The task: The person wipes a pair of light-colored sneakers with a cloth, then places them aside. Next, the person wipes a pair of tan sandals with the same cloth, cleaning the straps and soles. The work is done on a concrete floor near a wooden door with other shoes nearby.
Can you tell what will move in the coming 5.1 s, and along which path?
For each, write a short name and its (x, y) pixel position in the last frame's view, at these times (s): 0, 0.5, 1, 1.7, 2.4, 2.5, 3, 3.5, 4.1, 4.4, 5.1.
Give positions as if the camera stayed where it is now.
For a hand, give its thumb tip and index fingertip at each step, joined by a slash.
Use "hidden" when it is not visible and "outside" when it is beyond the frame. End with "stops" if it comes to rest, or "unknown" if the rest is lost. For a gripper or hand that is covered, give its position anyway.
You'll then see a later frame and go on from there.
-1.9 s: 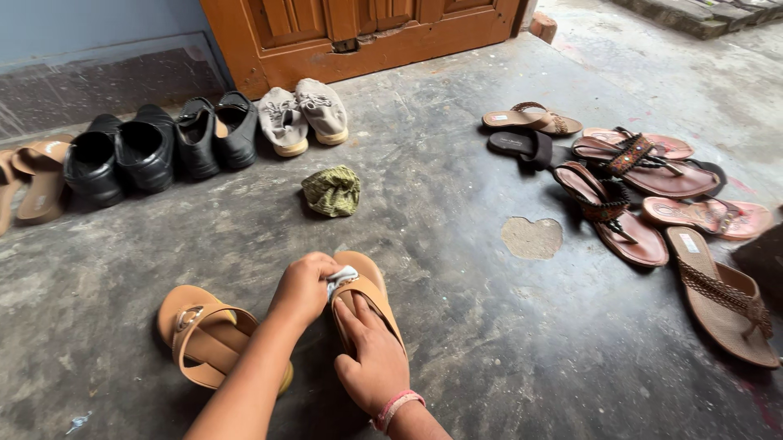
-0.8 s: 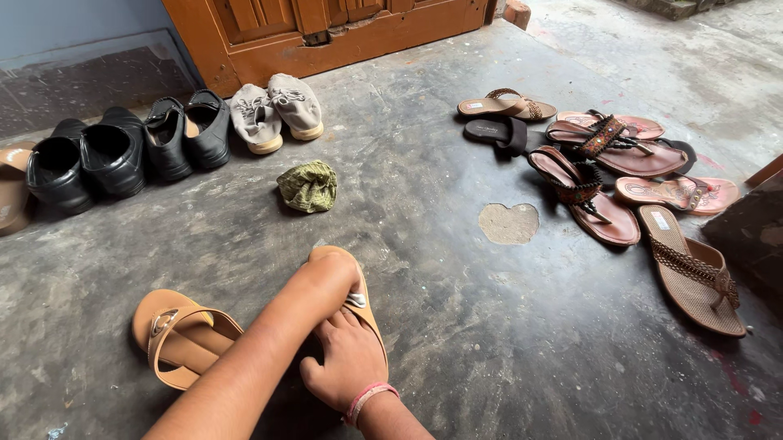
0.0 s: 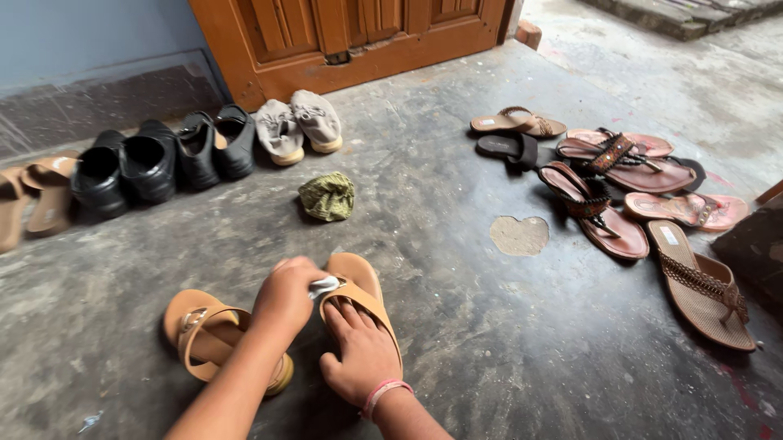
tan thong sandal: (361, 315) (358, 317) (359, 321) (351, 335) (341, 306) stops
small white wiping cloth: (323, 286) (299, 303) (368, 347) (377, 387) (363, 332) (360, 327) (359, 324) (329, 296) (345, 279) (316, 296) (349, 272)
left hand: (312, 286)/(323, 279) (292, 308)/(295, 289) (373, 360)/(375, 343) (372, 398)/(388, 389) (360, 330)/(368, 321) (363, 320)/(364, 311) (355, 318)/(364, 309) (400, 315)/(353, 302) (407, 306)/(351, 304) (410, 311)/(343, 304) (401, 314)/(351, 295)
right hand: (330, 358)/(332, 306) (357, 367)/(406, 331) (373, 404)/(390, 355) (370, 394)/(383, 360) (353, 369)/(376, 341) (350, 374)/(373, 333) (350, 372)/(374, 329) (366, 354)/(381, 349) (353, 368)/(379, 344) (353, 364)/(381, 355) (355, 373)/(380, 344)

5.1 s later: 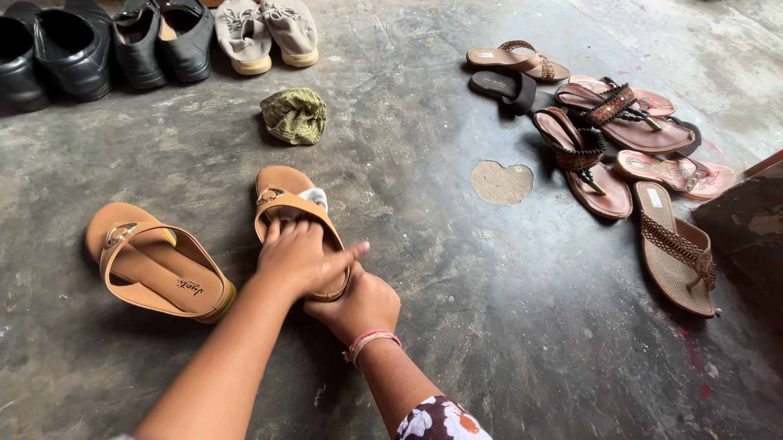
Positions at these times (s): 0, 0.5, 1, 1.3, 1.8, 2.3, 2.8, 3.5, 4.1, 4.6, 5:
tan thong sandal: (300, 230) (299, 230) (300, 230) (299, 234) (293, 236) (288, 256) (287, 249) (285, 247) (298, 250) (298, 244) (292, 249)
small white wiping cloth: (312, 199) (302, 199) (309, 192) (299, 185) (285, 234) (254, 191) (261, 207) (243, 215) (243, 277) (305, 251) (250, 199)
tan thong sandal: (159, 263) (159, 263) (159, 263) (159, 263) (159, 263) (159, 263) (144, 258) (127, 271) (110, 299) stops
left hand: (365, 250)/(313, 226) (378, 236)/(310, 227) (372, 239)/(307, 195) (374, 222)/(306, 195) (350, 252)/(335, 251) (249, 193)/(244, 185) (259, 217)/(249, 210) (244, 230)/(237, 225) (237, 253)/(236, 256) (314, 275)/(306, 258) (275, 223)/(267, 207)
right hand: (308, 307)/(339, 279) (304, 291)/(337, 286) (307, 304)/(337, 271) (300, 300)/(336, 263) (325, 289)/(342, 277) (280, 291)/(273, 259) (268, 309)/(272, 257) (281, 310)/(271, 258) (284, 275)/(275, 247) (324, 245)/(315, 214) (313, 230)/(301, 215)

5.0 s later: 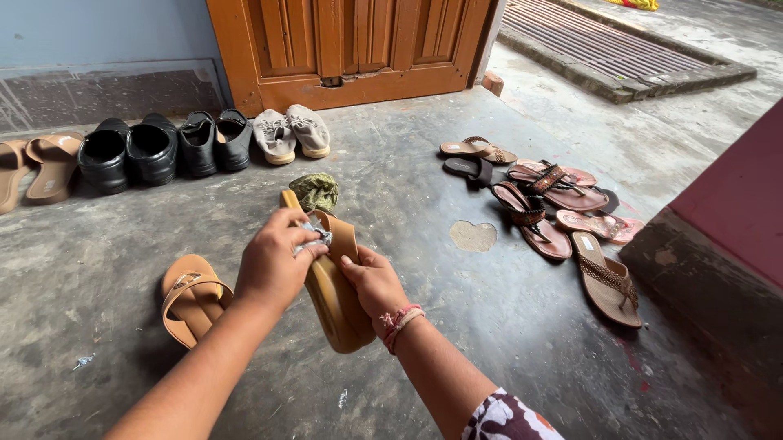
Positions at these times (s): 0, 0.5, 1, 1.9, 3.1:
tan thong sandal: (328, 274) (337, 279) (337, 274) (329, 271) (309, 288)
small white wiping cloth: (311, 235) (299, 212) (294, 206) (278, 199) (300, 232)
left hand: (325, 249)/(320, 240) (302, 219)/(298, 221) (290, 213)/(291, 211) (265, 201)/(266, 195) (288, 226)/(286, 228)
right hand: (343, 259)/(333, 251) (343, 254)/(332, 248) (342, 250)/(332, 245) (345, 253)/(335, 244) (310, 241)/(304, 237)

